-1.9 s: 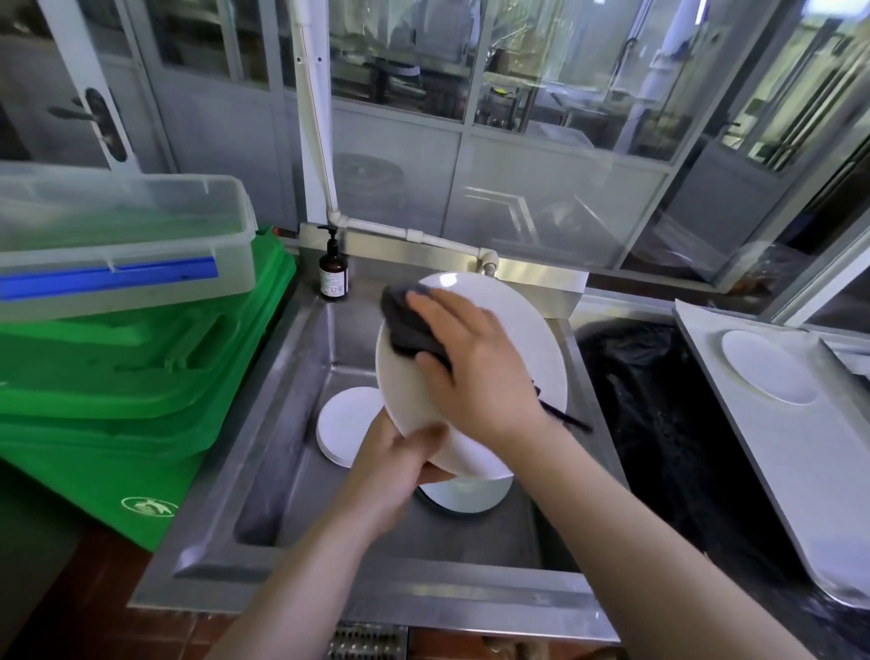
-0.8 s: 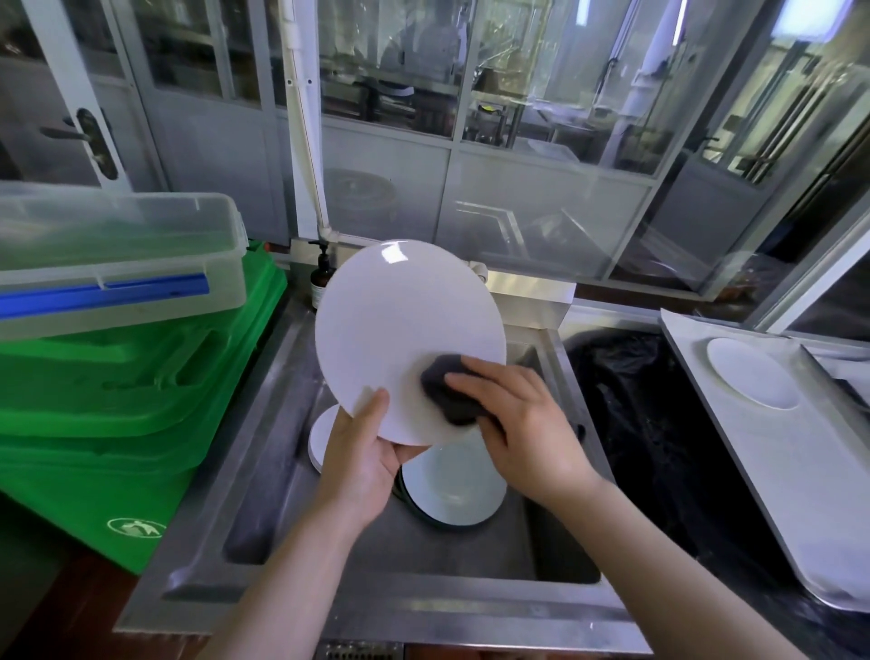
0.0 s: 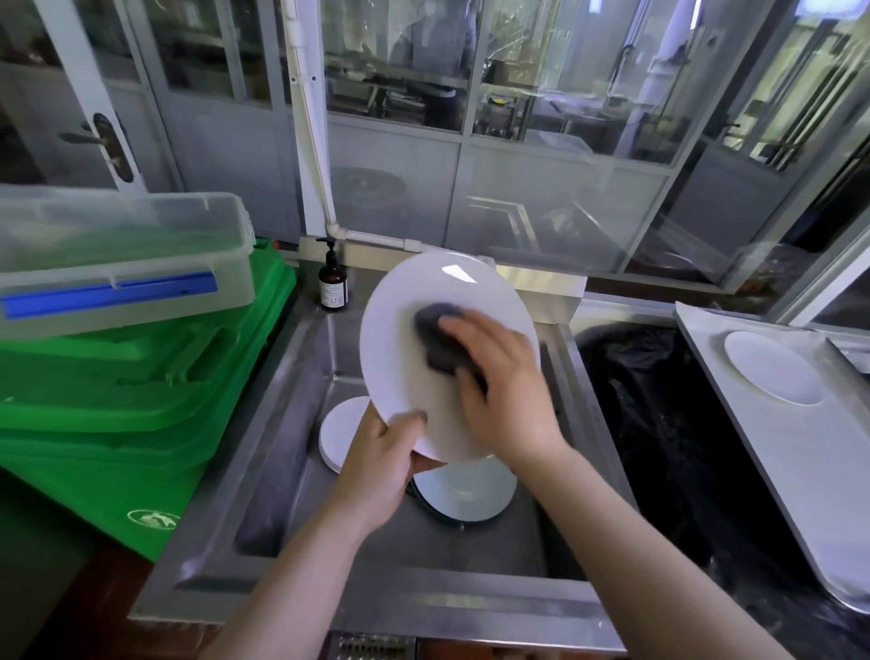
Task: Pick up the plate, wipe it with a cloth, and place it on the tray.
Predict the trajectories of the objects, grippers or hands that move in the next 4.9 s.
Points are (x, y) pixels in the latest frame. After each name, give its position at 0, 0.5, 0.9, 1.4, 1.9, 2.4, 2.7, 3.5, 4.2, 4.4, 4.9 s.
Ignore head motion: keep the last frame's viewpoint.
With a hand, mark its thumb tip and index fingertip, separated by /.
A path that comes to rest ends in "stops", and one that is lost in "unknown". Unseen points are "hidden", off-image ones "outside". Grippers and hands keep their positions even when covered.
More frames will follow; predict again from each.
white plate: (449, 355) (467, 334) (408, 299) (481, 290) (518, 260) (503, 212) (464, 173) (456, 205) (402, 179) (377, 164) (395, 185)
gray and yellow cloth: (447, 340) (473, 276) (460, 356) (510, 330) (561, 318) (594, 295) (571, 294) (383, 155) (466, 146) (407, 219) (479, 165)
left hand: (423, 419)/(449, 385) (437, 393)/(464, 361) (392, 373)/(412, 324) (428, 352)/(442, 310) (413, 309)/(462, 246) (401, 211)/(419, 188) (401, 226)/(402, 172) (410, 250)/(402, 229) (361, 224)/(361, 176) (323, 212)/(323, 161) (340, 225)/(334, 176)
right hand: (472, 369)/(448, 322) (480, 299)/(481, 253) (470, 381)/(457, 339) (557, 273)/(536, 269) (600, 235)/(585, 236) (607, 208)/(577, 203) (596, 237)/(604, 211) (443, 214)/(373, 132) (499, 197)/(455, 121) (468, 261)/(399, 202) (516, 220)/(471, 147)

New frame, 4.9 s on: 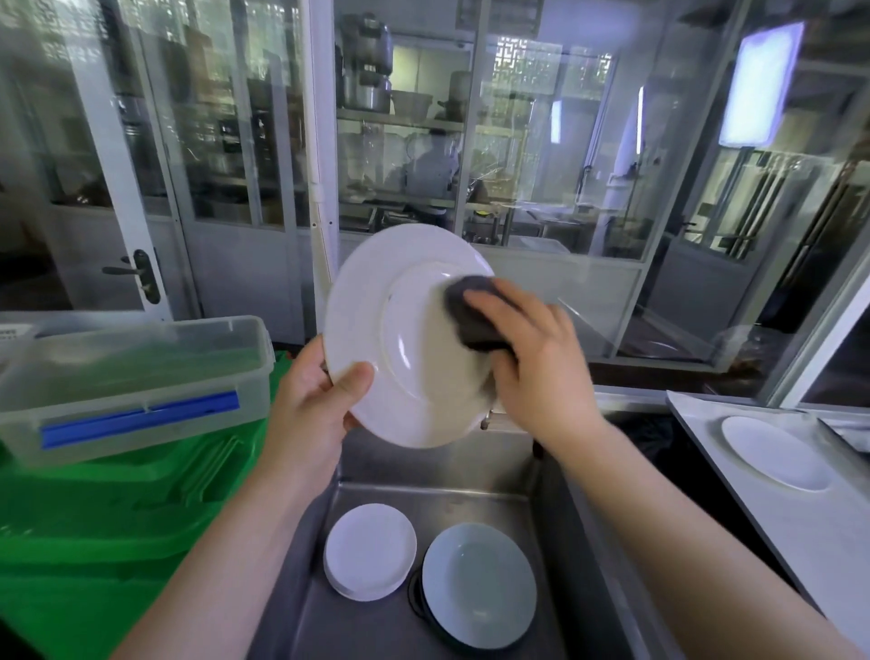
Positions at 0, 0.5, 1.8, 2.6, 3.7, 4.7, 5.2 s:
white plate: (413, 335) (436, 362) (414, 341) (415, 334) (406, 384) (448, 425) (456, 429)
gray and yellow cloth: (477, 312) (437, 376) (490, 399) (505, 441) (527, 414) (509, 414) (524, 401)
left hand: (370, 369)/(365, 330) (394, 391)/(397, 353) (370, 377)/(365, 347) (359, 375)/(358, 349) (362, 420)/(357, 394) (358, 386)/(389, 399) (410, 384)/(392, 378)
right hand: (511, 352)/(470, 299) (483, 400)/(430, 361) (495, 435)/(483, 370) (528, 390)/(519, 381) (556, 385)/(507, 384) (494, 383)/(489, 367) (519, 369)/(504, 360)

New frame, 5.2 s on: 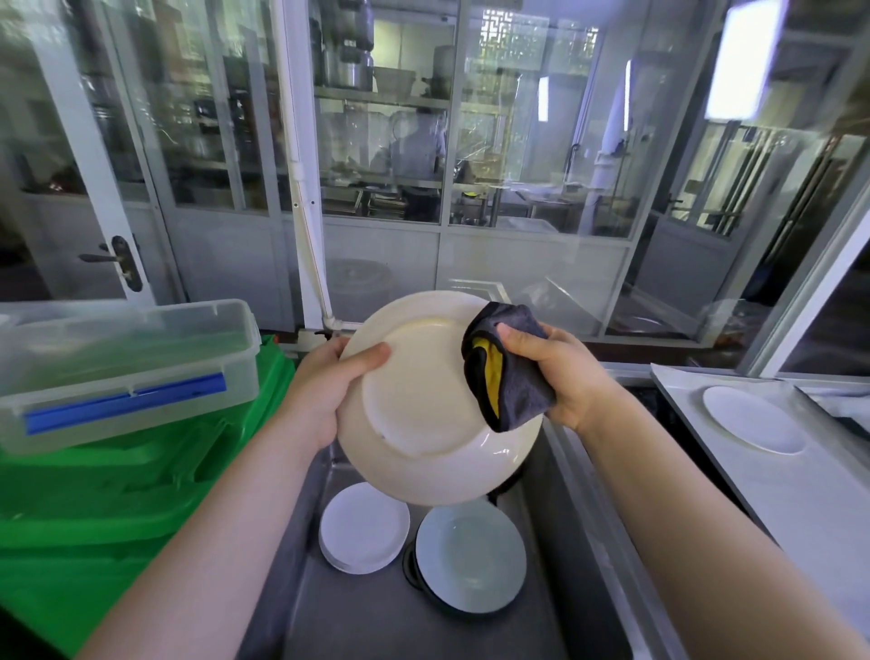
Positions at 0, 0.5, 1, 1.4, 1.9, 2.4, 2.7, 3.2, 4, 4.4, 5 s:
white plate: (439, 397) (422, 336) (451, 364) (458, 364) (449, 349) (442, 295) (461, 291) (464, 376) (492, 413) (565, 482) (533, 532)
gray and yellow cloth: (504, 367) (479, 348) (524, 356) (526, 323) (517, 300) (484, 335) (494, 356) (528, 389) (613, 457) (623, 452) (657, 571)
left hand: (392, 355)/(375, 351) (365, 329)/(371, 338) (382, 331)/(392, 341) (389, 312)/(380, 326) (398, 330)/(377, 322) (398, 324)/(435, 324) (417, 334)/(437, 355) (425, 399)/(441, 381) (454, 447)/(460, 404) (525, 498)/(528, 456) (506, 568)/(501, 515)
right hand: (498, 336)/(485, 330) (476, 323)/(478, 317) (512, 325)/(503, 315) (515, 289)/(503, 284) (505, 267)/(496, 270) (460, 322)/(487, 297) (474, 357)/(492, 317) (503, 447)/(479, 407) (586, 438)/(617, 412) (547, 451)/(548, 401) (649, 584)/(639, 532)

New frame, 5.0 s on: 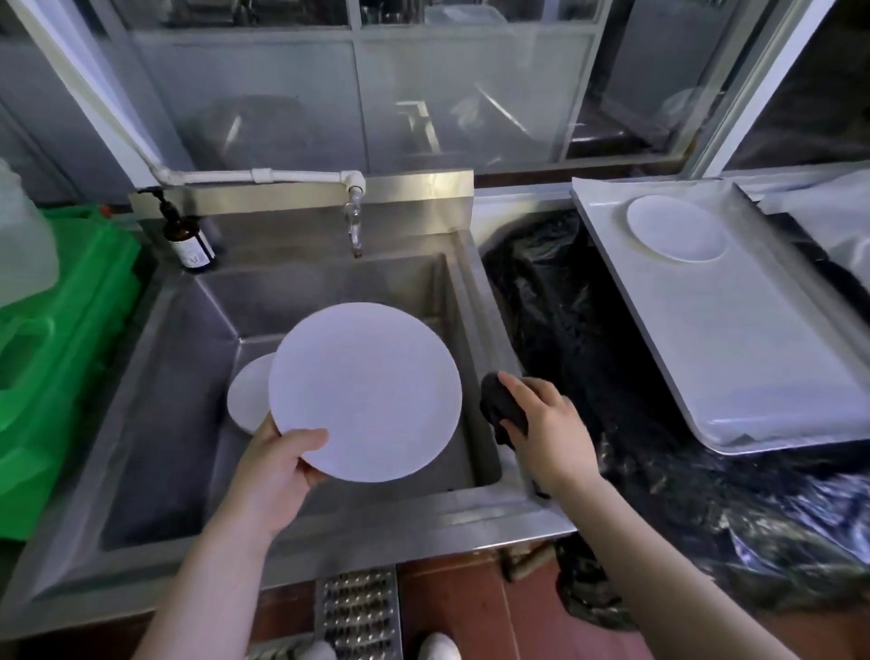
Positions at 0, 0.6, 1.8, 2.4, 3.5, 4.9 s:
white plate: (364, 392) (400, 395) (705, 259) (693, 222) (685, 225) hidden
gray and yellow cloth: (504, 410) (504, 468) stops
left hand: (330, 433)/(322, 380) (363, 427)/(363, 386) (573, 276)/(583, 260) (585, 289)/(596, 257) (568, 315)/(577, 289) (201, 517)/(206, 474)
right hand: (507, 419)/(502, 371) (502, 423)/(495, 412) (747, 298)/(743, 284) (720, 250)/(724, 240) (706, 260)/(705, 267) (341, 448)/(337, 441)

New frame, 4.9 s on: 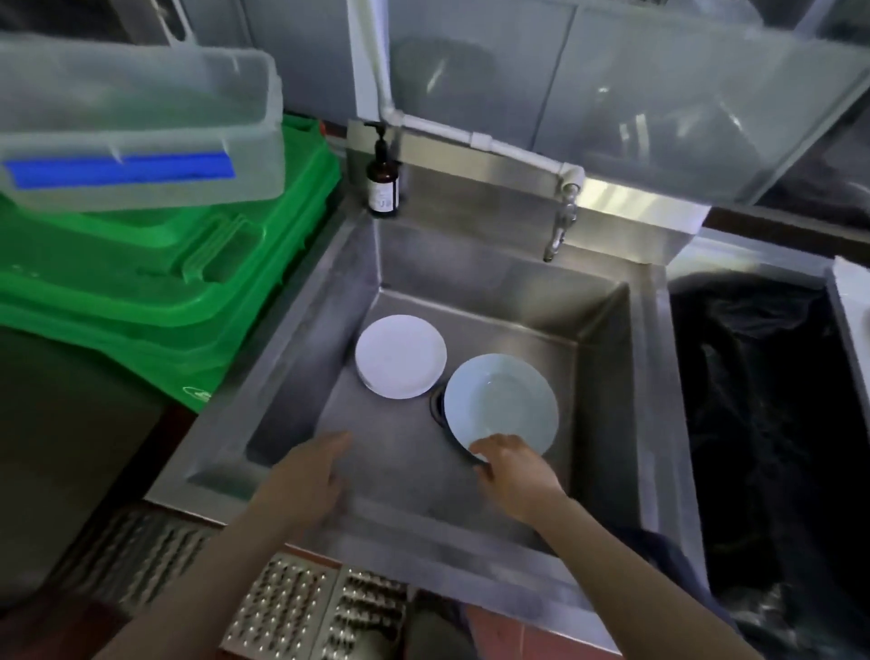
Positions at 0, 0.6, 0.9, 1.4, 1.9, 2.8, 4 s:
white plate: (401, 355) (401, 355) (401, 355) (402, 355) (404, 361) (389, 329) (369, 295)
left hand: (337, 471)/(348, 429) (310, 430)/(306, 397) (295, 435)/(291, 401) (304, 430)/(302, 404) (309, 436)/(309, 411) (318, 333)/(313, 313) (250, 274)/(253, 258)
right hand: (480, 461)/(472, 449) (425, 411)/(422, 402) (410, 376)/(420, 387) (414, 381)/(421, 384) (417, 389)/(423, 391) (437, 344)/(433, 350) (453, 305)/(435, 265)

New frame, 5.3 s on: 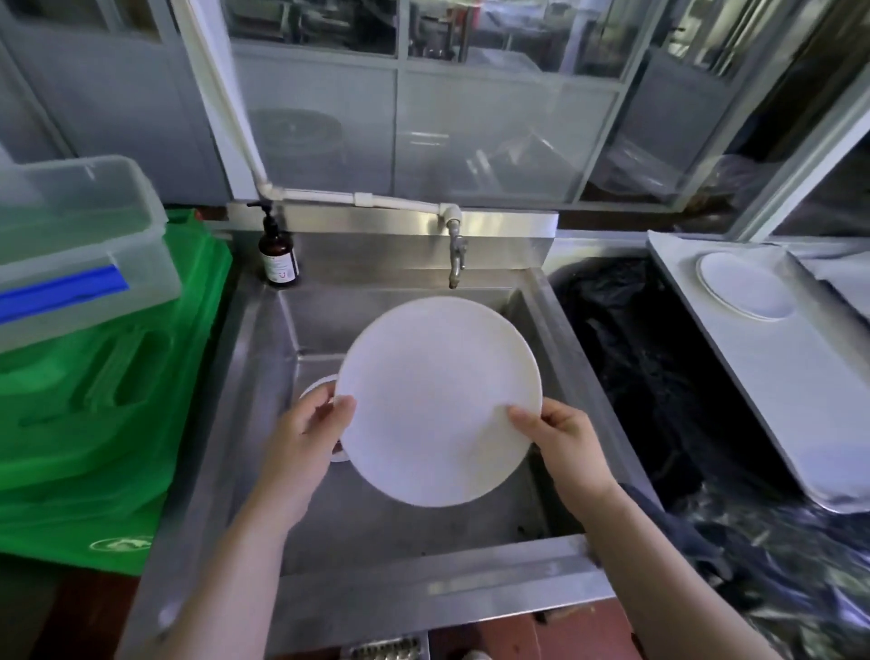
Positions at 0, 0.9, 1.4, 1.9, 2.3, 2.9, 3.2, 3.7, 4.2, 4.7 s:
gray and yellow cloth: (669, 528) (669, 528) (632, 532) (643, 486) (607, 379) (526, 324) (478, 380) (490, 389) (483, 345) (521, 313)
white plate: (439, 400) (558, 437) (541, 436) (527, 391) (504, 347) (435, 317) (422, 307) (445, 317) (476, 325) (472, 347)
left hand: (354, 397)/(365, 385) (527, 498)/(530, 463) (505, 488)/(515, 454) (487, 441)/(496, 403) (482, 417)/(474, 373) (439, 405)/(420, 356) (439, 394)/(417, 345) (452, 409)/(448, 355) (462, 421)/(457, 353) (456, 427)/(449, 371)
right hand: (510, 408)/(504, 419) (656, 493)/(652, 489) (618, 519)/(648, 507) (641, 485)/(648, 466) (587, 384)/(619, 341) (545, 373)/(516, 333) (510, 418)/(466, 376) (521, 426)/(472, 385) (482, 380)/(457, 330) (510, 328)/(497, 268)

